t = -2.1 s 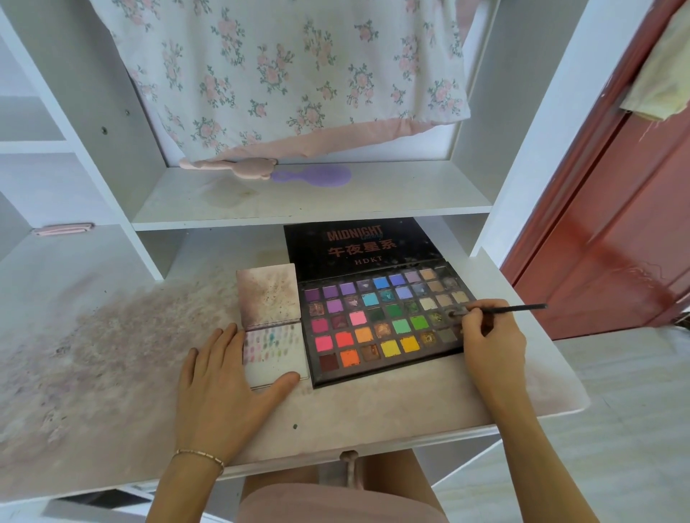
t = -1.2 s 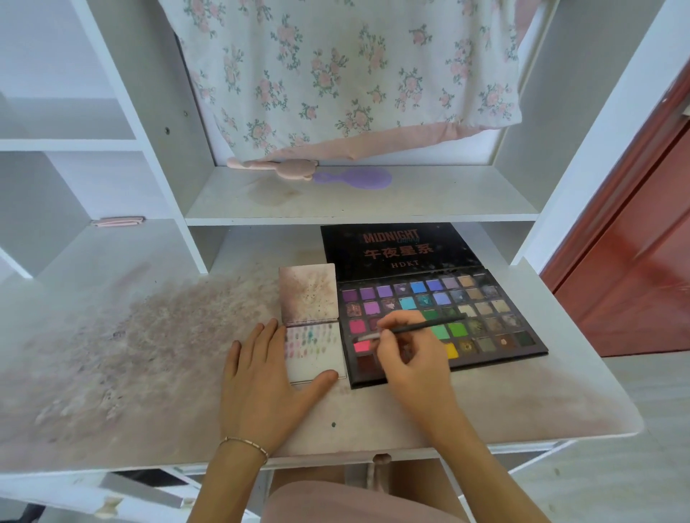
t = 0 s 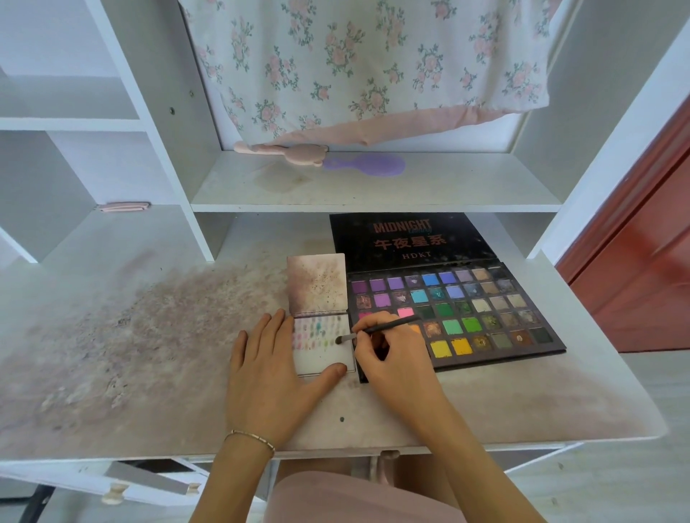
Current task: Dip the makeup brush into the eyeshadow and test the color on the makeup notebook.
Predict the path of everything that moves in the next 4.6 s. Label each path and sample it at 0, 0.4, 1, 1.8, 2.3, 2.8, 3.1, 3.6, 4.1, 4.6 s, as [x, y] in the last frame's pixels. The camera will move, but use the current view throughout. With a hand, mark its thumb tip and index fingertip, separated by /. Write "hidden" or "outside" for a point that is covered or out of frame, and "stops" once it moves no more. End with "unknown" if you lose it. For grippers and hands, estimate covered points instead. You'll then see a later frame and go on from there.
black makeup brush: [378, 328] [378, 330] [427, 319] [588, 325] [581, 323] [581, 324] [566, 323] [411, 332] [387, 331] [386, 331]
right hand: [354, 332]/[348, 329] [355, 334]/[348, 332] [395, 314]/[390, 311] [566, 319]/[555, 309] [555, 316]/[543, 313] [554, 317]/[542, 313] [535, 317]/[527, 311] [383, 333]/[378, 335] [361, 333]/[356, 333] [362, 335]/[355, 335]

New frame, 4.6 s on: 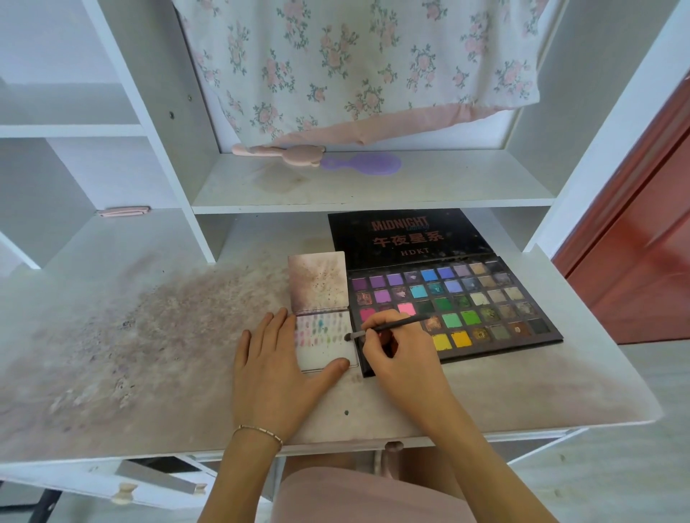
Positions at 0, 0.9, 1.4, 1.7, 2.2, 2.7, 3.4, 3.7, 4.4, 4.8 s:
black makeup brush: [387, 326] [420, 322] [446, 342] [430, 349] [434, 344] [358, 340] [340, 344] [339, 343] [339, 344] [381, 329]
left hand: [344, 359]/[291, 299] [343, 359]/[290, 299] [335, 360]/[288, 308] [322, 363]/[290, 317] [311, 373]/[292, 344] [295, 384]/[285, 365] [294, 385]/[289, 370] stops
right hand: [363, 330]/[357, 330] [387, 319]/[379, 316] [415, 339]/[410, 335] [399, 352]/[395, 350] [404, 347]/[403, 348] [331, 343]/[329, 343] [315, 350]/[311, 349] [315, 350]/[311, 349] [314, 348]/[312, 350] [354, 327]/[347, 321]

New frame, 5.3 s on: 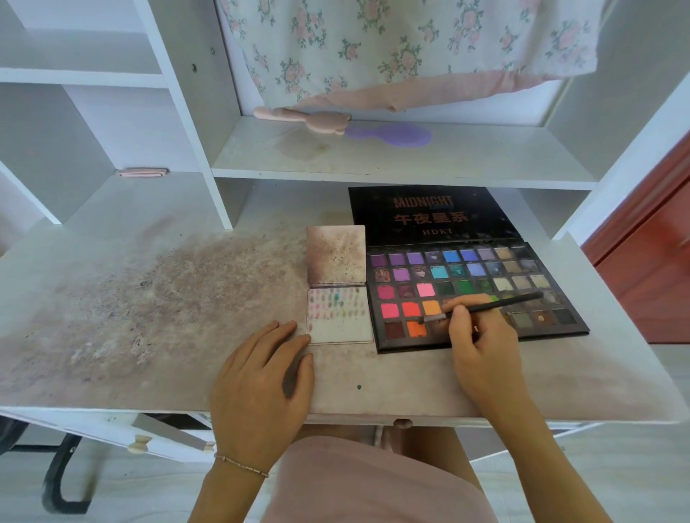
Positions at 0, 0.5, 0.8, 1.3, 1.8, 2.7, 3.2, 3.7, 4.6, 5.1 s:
black makeup brush: [481, 307] [472, 311] [469, 313] [433, 313] [362, 314] [357, 316] [358, 315] [422, 308] [493, 311] [497, 313]
right hand: [451, 306]/[442, 314] [441, 312]/[436, 324] [439, 313]/[434, 325] [405, 315]/[395, 323] [338, 315]/[327, 312] [336, 316]/[324, 314] [335, 316]/[325, 313] [397, 301]/[383, 302] [456, 314]/[453, 319] [459, 315]/[455, 322]

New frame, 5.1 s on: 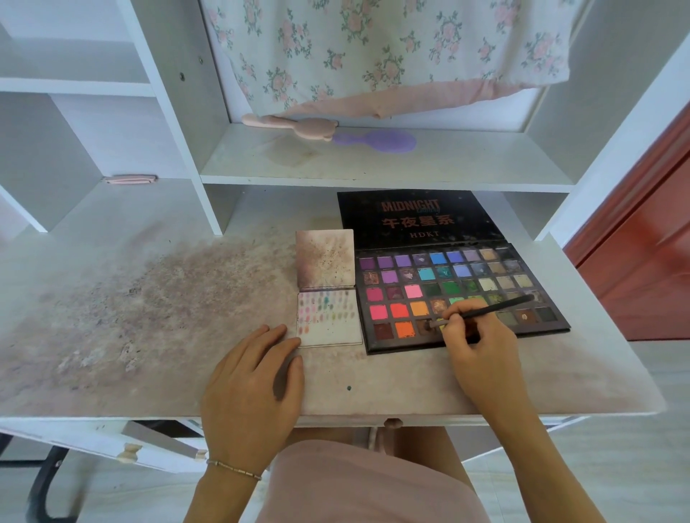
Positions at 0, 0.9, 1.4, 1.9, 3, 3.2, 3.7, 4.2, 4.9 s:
black makeup brush: [481, 312] [358, 314] [355, 317] [354, 317] [484, 326] [517, 331] [505, 332] [476, 328] [368, 317]
right hand: [445, 315]/[441, 321] [330, 316]/[330, 316] [328, 323]/[325, 319] [329, 322]/[325, 318] [449, 313]/[444, 310] [481, 321]/[474, 316] [473, 326]/[467, 325] [441, 319]/[437, 319] [343, 320]/[341, 316]

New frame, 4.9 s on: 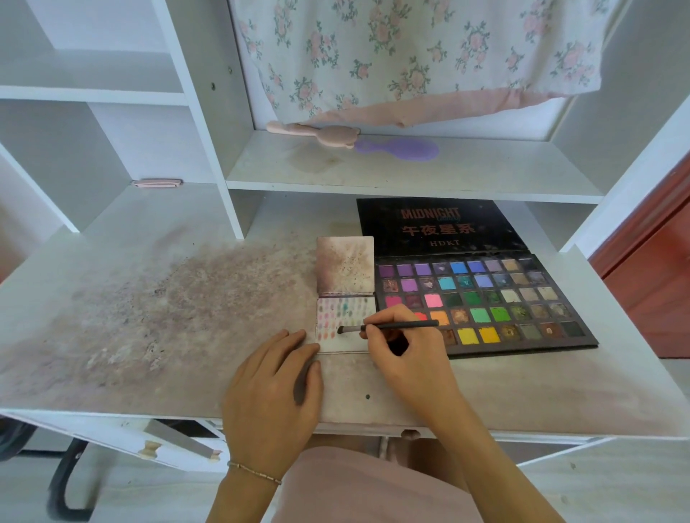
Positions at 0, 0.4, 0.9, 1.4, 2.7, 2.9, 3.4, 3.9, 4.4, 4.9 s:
black makeup brush: [388, 326] [386, 327] [386, 327] [401, 328] [552, 334] [555, 335] [526, 332] [400, 318] [394, 323] [393, 320]
right hand: [363, 327]/[362, 324] [362, 328]/[361, 328] [363, 330]/[361, 329] [373, 327]/[373, 329] [514, 329]/[508, 336] [515, 330]/[509, 334] [485, 327]/[478, 332] [371, 322]/[372, 321] stops

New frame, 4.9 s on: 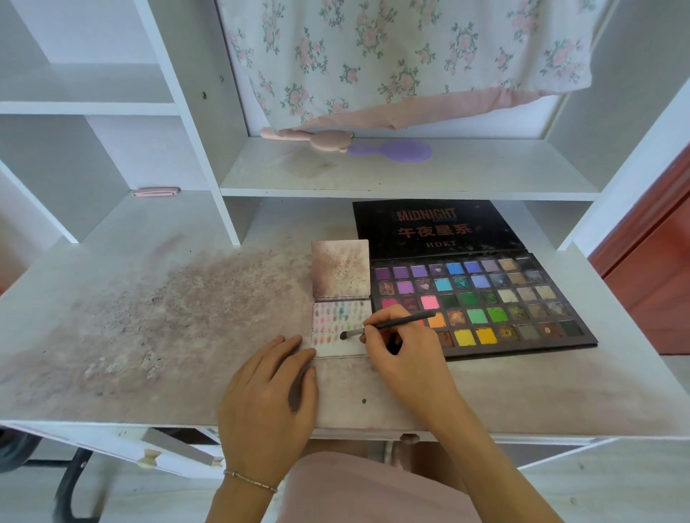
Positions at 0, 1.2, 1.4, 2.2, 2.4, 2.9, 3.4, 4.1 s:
black makeup brush: [388, 324] [483, 325] [532, 323] [557, 306] [561, 306] [555, 301] [409, 311] [393, 320]
left hand: [311, 367]/[308, 355] [307, 348]/[308, 340] [309, 314]/[308, 295] [325, 256]/[326, 262] [324, 257]/[324, 265] [323, 255]/[324, 263] stops
right hand: [362, 327]/[362, 326] [447, 315]/[441, 304] [492, 314]/[489, 307] [524, 308]/[519, 320] [526, 308]/[521, 320] [515, 303]/[508, 309] [373, 307]/[374, 312] [361, 319]/[363, 323]

